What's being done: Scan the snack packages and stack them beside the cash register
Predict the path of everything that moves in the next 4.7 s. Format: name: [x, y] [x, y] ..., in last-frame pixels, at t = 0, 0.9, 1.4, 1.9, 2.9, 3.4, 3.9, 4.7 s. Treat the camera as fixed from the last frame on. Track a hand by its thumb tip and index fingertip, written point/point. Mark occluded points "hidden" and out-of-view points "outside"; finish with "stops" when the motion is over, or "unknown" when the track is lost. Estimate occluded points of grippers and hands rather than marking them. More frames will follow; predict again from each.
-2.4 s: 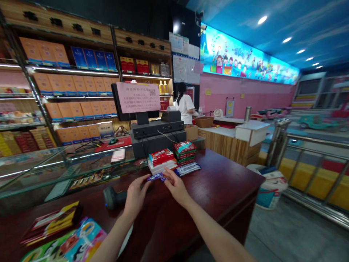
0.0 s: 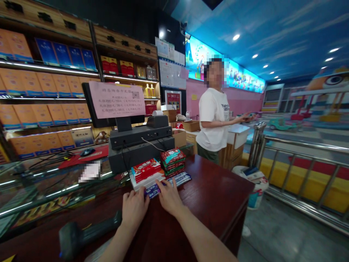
left hand: [146, 194]/[144, 191] [141, 197]/[140, 192] [124, 202]/[127, 200] [103, 210]/[106, 209] [55, 234]/[64, 229] [33, 246]/[47, 237] outside/[22, 250] outside
right hand: [161, 193]/[156, 180] [162, 196]/[157, 182] [164, 191]/[157, 182] [148, 200]/[139, 190] [125, 216]/[112, 208] [112, 225]/[97, 219] [105, 230]/[88, 226] [105, 229]/[87, 226]

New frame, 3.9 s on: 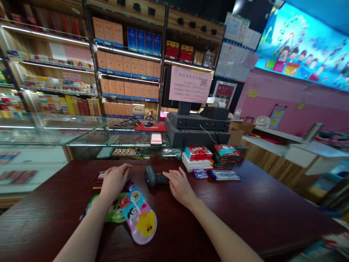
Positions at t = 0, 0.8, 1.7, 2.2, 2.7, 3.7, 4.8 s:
small purple candy pack: [130, 186] [138, 188] [145, 170] [160, 173] stops
left hand: [127, 169]/[131, 168] [128, 184]/[132, 183] [138, 170]/[137, 169] [151, 175]/[153, 175] [155, 177]/[156, 171] stops

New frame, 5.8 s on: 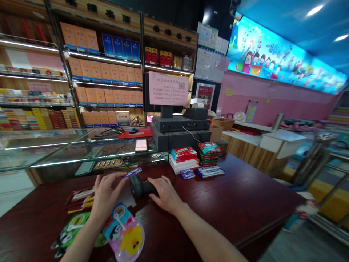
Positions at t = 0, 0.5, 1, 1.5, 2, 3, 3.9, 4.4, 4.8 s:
small purple candy pack: [134, 172] [132, 172] [131, 171] [129, 170] stops
black handheld barcode scanner: [142, 188] [142, 188] [144, 189] [149, 185] [150, 181] [148, 183] [148, 182] [147, 184] [143, 192]
left hand: [127, 179]/[126, 177] [126, 179]/[125, 176] [125, 179]/[124, 176] [123, 178]/[121, 176] [120, 177]/[119, 175] stops
right hand: [151, 196]/[147, 179] [152, 193]/[145, 181] [152, 195]/[148, 180] [157, 191]/[152, 176] [158, 188]/[153, 170] [154, 191]/[153, 169] [154, 191]/[154, 168] [154, 192]/[153, 169] [152, 197]/[146, 177]

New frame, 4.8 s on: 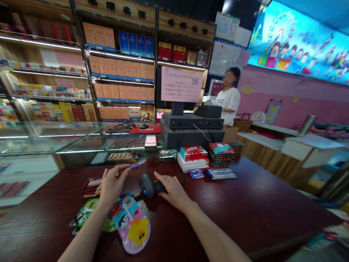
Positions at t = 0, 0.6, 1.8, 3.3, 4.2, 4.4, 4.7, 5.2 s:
small purple candy pack: [136, 164] [139, 165] [148, 170] [176, 170] [191, 174] [192, 174] [193, 174] [197, 173]
left hand: [129, 169]/[130, 167] [131, 169]/[131, 168] [142, 177]/[140, 172] [169, 170]/[166, 169] [181, 177]/[182, 173] [182, 178]/[183, 175] [183, 178]/[185, 175] [190, 181]/[189, 179]
right hand: [159, 192]/[154, 173] [160, 196]/[153, 174] [164, 183]/[161, 166] [186, 182]/[182, 167] [199, 180]/[195, 169] [200, 180]/[196, 169] [202, 180]/[198, 168] [206, 183]/[202, 172]

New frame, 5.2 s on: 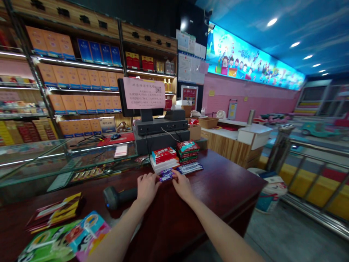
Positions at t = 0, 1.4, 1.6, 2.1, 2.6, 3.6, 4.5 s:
left hand: [159, 182]/[159, 180] [162, 177]/[160, 177] [160, 177]/[159, 176] [150, 176]/[151, 176] [131, 172]/[130, 175] [80, 195]/[85, 195] [91, 207]/[89, 214]
right hand: [175, 180]/[171, 171] [176, 176]/[173, 167] [176, 176]/[172, 167] [167, 176]/[162, 168] [151, 179]/[146, 170] [132, 187]/[124, 178] [129, 189]/[122, 179]

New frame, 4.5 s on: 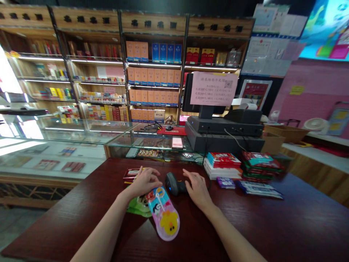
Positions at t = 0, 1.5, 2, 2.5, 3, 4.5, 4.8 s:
pink and blue cartoon snack pouch: [164, 213] [169, 178] [169, 175] [178, 169] [180, 171] [164, 159] [160, 159]
left hand: [160, 184]/[158, 188] [158, 162]/[158, 168] [157, 162]/[157, 167] [166, 174]/[162, 155] [168, 177]/[167, 160] [157, 168]/[154, 153] [154, 167]/[151, 153]
right hand: [189, 182]/[182, 170] [176, 187]/[176, 171] [179, 184]/[178, 169] [186, 177]/[188, 162] [187, 176]/[191, 162] [184, 190]/[182, 171] [189, 192]/[179, 174]

